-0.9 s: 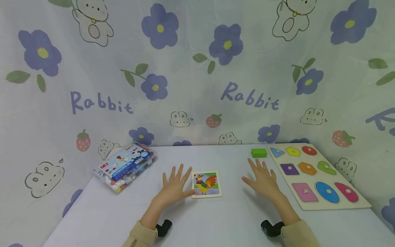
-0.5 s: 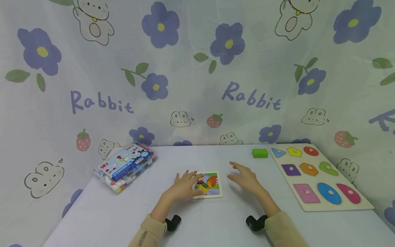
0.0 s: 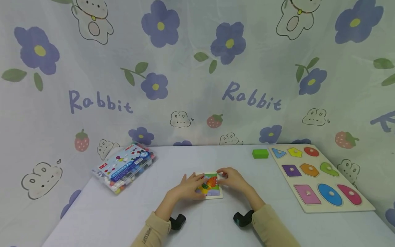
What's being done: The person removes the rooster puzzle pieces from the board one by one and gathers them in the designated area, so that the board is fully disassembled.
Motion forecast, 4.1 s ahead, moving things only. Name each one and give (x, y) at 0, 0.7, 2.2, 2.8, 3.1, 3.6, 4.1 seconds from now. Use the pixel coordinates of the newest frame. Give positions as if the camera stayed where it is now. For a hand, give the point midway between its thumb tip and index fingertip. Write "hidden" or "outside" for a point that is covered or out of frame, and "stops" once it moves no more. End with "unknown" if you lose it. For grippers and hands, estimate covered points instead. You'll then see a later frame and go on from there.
green and red corner puzzle piece: (214, 176) (214, 176) (215, 175) (226, 173) (233, 173) (242, 172) (253, 171)
right hand: (213, 179) (211, 181) (214, 174) (225, 173) (232, 171) (241, 171) (253, 170)

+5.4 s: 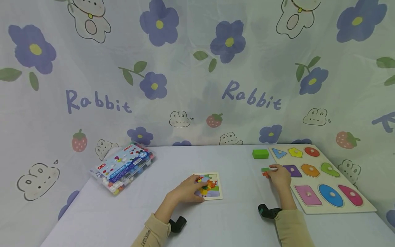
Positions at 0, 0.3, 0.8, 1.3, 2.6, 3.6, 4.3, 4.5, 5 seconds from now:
left hand: (203, 194) (202, 194) (203, 194) (202, 194) (203, 195) (198, 190) (195, 191) (195, 191) (198, 194)
right hand: (268, 171) (270, 172) (269, 172) (261, 165) (226, 168) (207, 178) stops

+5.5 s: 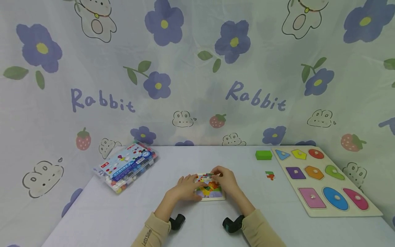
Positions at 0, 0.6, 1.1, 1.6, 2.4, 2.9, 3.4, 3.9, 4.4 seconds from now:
blue and green edge puzzle piece: (209, 176) (215, 172) (229, 172) (239, 172) (257, 168) (259, 172) stops
right hand: (208, 177) (215, 171) (229, 171) (241, 170) (261, 166) (262, 172) (262, 173) (262, 174) (254, 167)

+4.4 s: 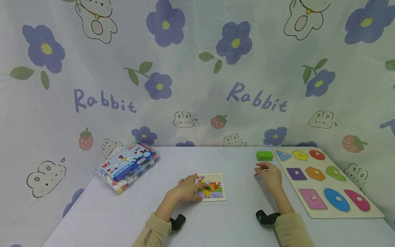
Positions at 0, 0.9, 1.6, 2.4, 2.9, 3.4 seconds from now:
left hand: (202, 195) (196, 190) (195, 191) unknown
right hand: (255, 168) (230, 170) (212, 174) (200, 183) (200, 185) (200, 180)

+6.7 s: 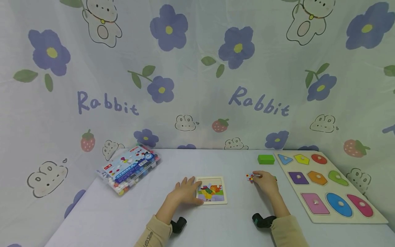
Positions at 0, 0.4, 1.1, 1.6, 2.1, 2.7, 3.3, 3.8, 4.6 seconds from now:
orange tail puzzle piece: (217, 189) (217, 189) (217, 189) (217, 189) (217, 188) (217, 187) (220, 182) (237, 181) (259, 183)
right hand: (251, 177) (252, 177) (236, 175) (223, 183) (217, 191) (218, 189) (222, 183) (238, 181) (262, 184)

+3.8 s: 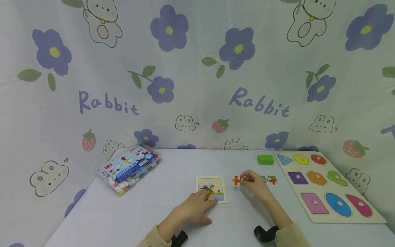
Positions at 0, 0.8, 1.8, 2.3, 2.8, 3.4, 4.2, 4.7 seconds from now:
orange tail puzzle piece: (236, 180) (258, 183) (273, 189) stops
right hand: (238, 181) (262, 184) (277, 190) (279, 189) (279, 188) (278, 187) (248, 180) (234, 182)

